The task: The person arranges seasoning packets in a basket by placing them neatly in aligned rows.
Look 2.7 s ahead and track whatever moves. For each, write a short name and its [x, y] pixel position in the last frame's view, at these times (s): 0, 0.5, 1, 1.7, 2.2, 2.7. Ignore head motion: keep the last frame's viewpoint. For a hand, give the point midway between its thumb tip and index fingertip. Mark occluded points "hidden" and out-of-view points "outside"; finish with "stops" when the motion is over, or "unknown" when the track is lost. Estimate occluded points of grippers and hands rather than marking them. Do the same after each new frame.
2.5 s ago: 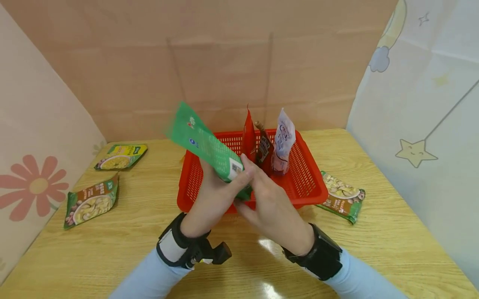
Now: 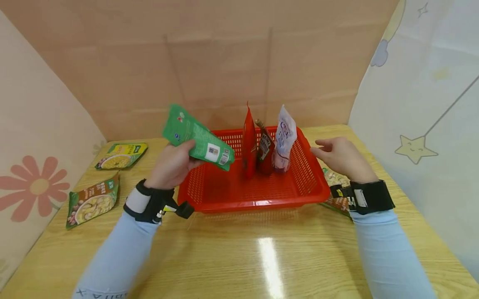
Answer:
green seasoning pouch: [196, 140] [218, 143] [232, 150] [238, 151] stops
left hand: [197, 134] [220, 135] [236, 146] [244, 159] [245, 159] [233, 150]

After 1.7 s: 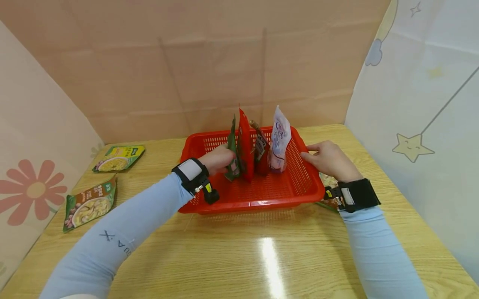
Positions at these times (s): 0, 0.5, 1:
left hand: [240, 160] [241, 160] [228, 151]

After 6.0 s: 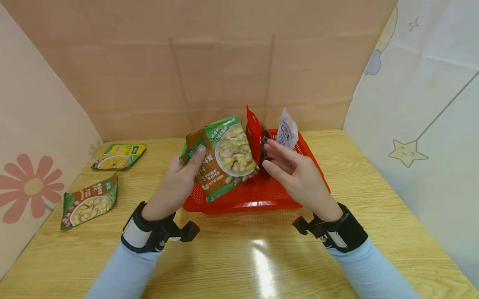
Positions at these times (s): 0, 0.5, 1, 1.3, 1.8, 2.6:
green and brown mushroom soup packet: [222, 158] [224, 161] [228, 161] [245, 146] [231, 159] [215, 153]
left hand: [211, 149] [215, 150] [220, 148] [215, 141] [224, 148] [201, 145]
right hand: [268, 155] [250, 179] [248, 183] [262, 165] [254, 170] [268, 159]

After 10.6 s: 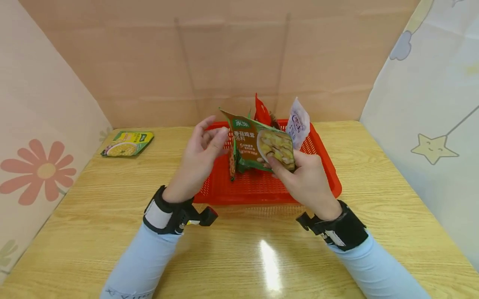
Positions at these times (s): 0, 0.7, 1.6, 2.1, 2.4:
green and brown mushroom soup packet: [259, 144] [247, 148] [234, 158] [225, 150] [217, 146]
left hand: [225, 125] [241, 136] [233, 150] [220, 144] [208, 139]
right hand: [273, 161] [275, 158] [255, 174] [256, 173] [283, 151]

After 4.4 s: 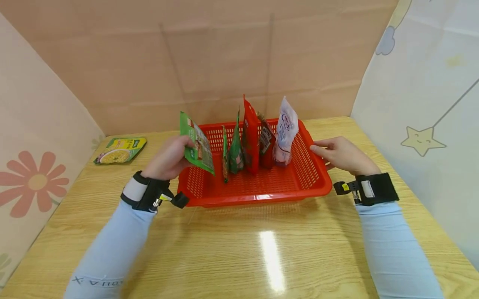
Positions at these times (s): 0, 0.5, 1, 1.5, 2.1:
green and brown mushroom soup packet: [196, 145] [208, 146] [216, 149] [219, 152] [221, 154]
left hand: [197, 140] [211, 141] [221, 146] [229, 147] [227, 137]

